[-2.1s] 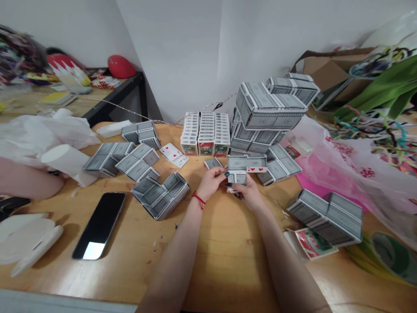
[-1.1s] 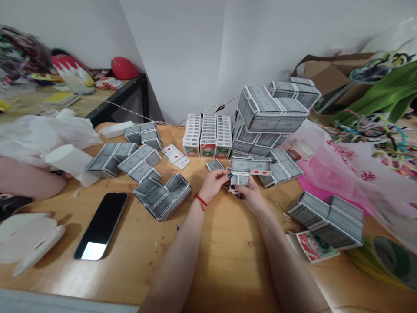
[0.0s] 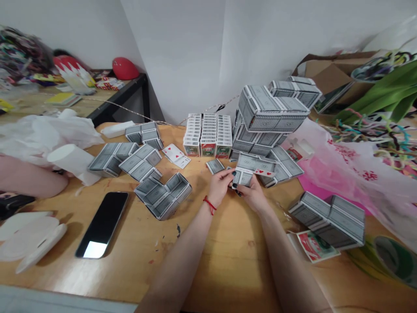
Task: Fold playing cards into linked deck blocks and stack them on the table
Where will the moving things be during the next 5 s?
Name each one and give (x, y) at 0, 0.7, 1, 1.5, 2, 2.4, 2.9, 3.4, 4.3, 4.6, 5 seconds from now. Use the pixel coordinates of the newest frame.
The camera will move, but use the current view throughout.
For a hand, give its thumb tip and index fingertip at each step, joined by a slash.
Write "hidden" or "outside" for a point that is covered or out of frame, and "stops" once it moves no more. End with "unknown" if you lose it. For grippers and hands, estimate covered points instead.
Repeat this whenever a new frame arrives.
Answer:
linked block of folded playing cards: (252, 169) (251, 168) (254, 169) (253, 169) (252, 168) (252, 169) (254, 169) (258, 168) (224, 150) (231, 156) (231, 157)
red hearts playing card: hidden hidden hidden hidden hidden hidden hidden (232, 172) (231, 179) (230, 179) (229, 182)
left hand: (234, 176)/(236, 169) (232, 175)/(233, 171) (236, 178)/(237, 170) (235, 174)/(236, 171) (233, 172)/(234, 172) (233, 171)/(233, 171) (235, 175)/(236, 170) (241, 180)/(244, 169) (213, 162)/(214, 166) (216, 163)/(217, 166) (216, 164)/(216, 167)
right hand: (236, 186)/(241, 173) (233, 186)/(238, 175) (238, 181)/(242, 173) (239, 178)/(241, 174) (237, 179)/(239, 176) (237, 179)/(239, 176) (240, 178)/(242, 174) (246, 176)/(248, 171) (227, 186)/(235, 171) stops

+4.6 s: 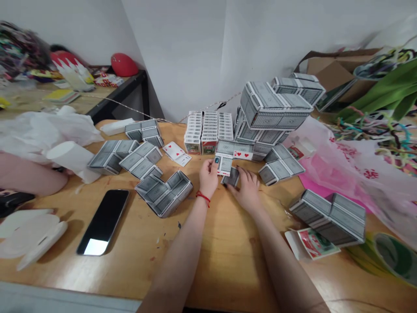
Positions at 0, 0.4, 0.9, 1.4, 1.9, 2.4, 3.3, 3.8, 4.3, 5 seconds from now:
linked block of folded playing cards: (232, 154) (232, 155) (233, 155) (232, 156) (232, 155) (231, 154) (234, 155) (234, 157) (233, 159) (234, 163)
red hearts playing card: (231, 177) (230, 180) (230, 184) (232, 187) (245, 172) (247, 171) (245, 174) (243, 176) (239, 179) (239, 181)
right hand: (228, 185)/(237, 168) (228, 187)/(238, 170) (226, 192)/(237, 174) (229, 188)/(238, 178) (250, 178)/(251, 177) (254, 176)/(251, 170) (251, 176)/(250, 168) (248, 176)/(247, 169) (243, 177)/(240, 172) (243, 178)/(239, 173)

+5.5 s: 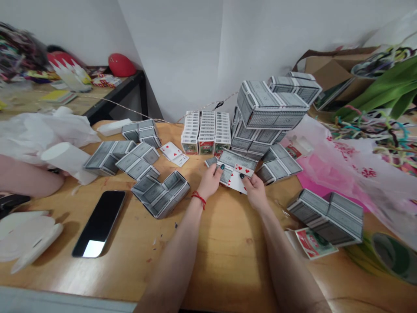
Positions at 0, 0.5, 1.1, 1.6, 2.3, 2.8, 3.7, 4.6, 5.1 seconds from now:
left hand: (223, 168)/(223, 173) (229, 172)/(227, 176) (229, 171)/(229, 176) (220, 168)/(221, 172) (225, 171)/(225, 174) (229, 171)/(228, 170) (231, 177)/(219, 157) (233, 178)/(213, 156) (231, 178)/(213, 157)
right hand: (242, 176)/(239, 173) (240, 177)/(237, 175) (239, 176)/(238, 177) (238, 177)/(238, 182) (238, 177)/(239, 186) (241, 174)/(241, 183) (237, 180)/(236, 188) (244, 181)/(242, 190) (245, 182)/(240, 183)

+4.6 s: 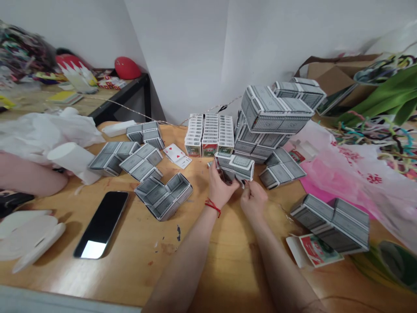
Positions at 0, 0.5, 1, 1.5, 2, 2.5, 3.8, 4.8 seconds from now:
linked block of folded playing cards: (235, 166) (232, 166) (228, 164) (223, 161) (228, 160) (226, 164) hidden (235, 166)
red hearts playing card: (241, 181) (242, 183) (249, 176) (249, 175) (246, 178) (244, 180) (236, 179) (241, 179)
right hand: (247, 185)/(245, 194) (248, 185)/(244, 186) (261, 184)/(259, 195) (259, 183)/(256, 193) (253, 185)/(252, 194) (251, 186)/(249, 194) (246, 183)/(248, 190) (246, 182)/(243, 186)

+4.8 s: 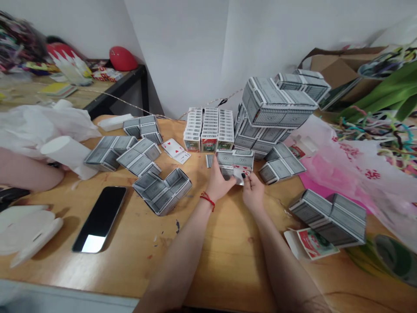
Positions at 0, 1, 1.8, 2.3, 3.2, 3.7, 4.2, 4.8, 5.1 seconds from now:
red hearts playing card: (240, 175) (242, 173) (240, 173) (242, 171) (231, 172) (231, 171) (233, 174) (233, 184) (232, 185)
left hand: (234, 178)/(216, 152) (236, 182)/(218, 154) (235, 180)/(219, 155) (234, 175)/(221, 153) (237, 170)/(218, 154) (233, 170)/(218, 156) (236, 172)/(227, 161) (242, 178)/(233, 167) (241, 175)/(233, 168)
right hand: (245, 177)/(242, 181) (242, 180)/(241, 186) (242, 177)/(240, 183) (240, 177)/(238, 173) (233, 182)/(231, 180) (233, 183)/(232, 169) (236, 176)/(232, 177) (234, 181)/(230, 185) (234, 181)/(231, 186)

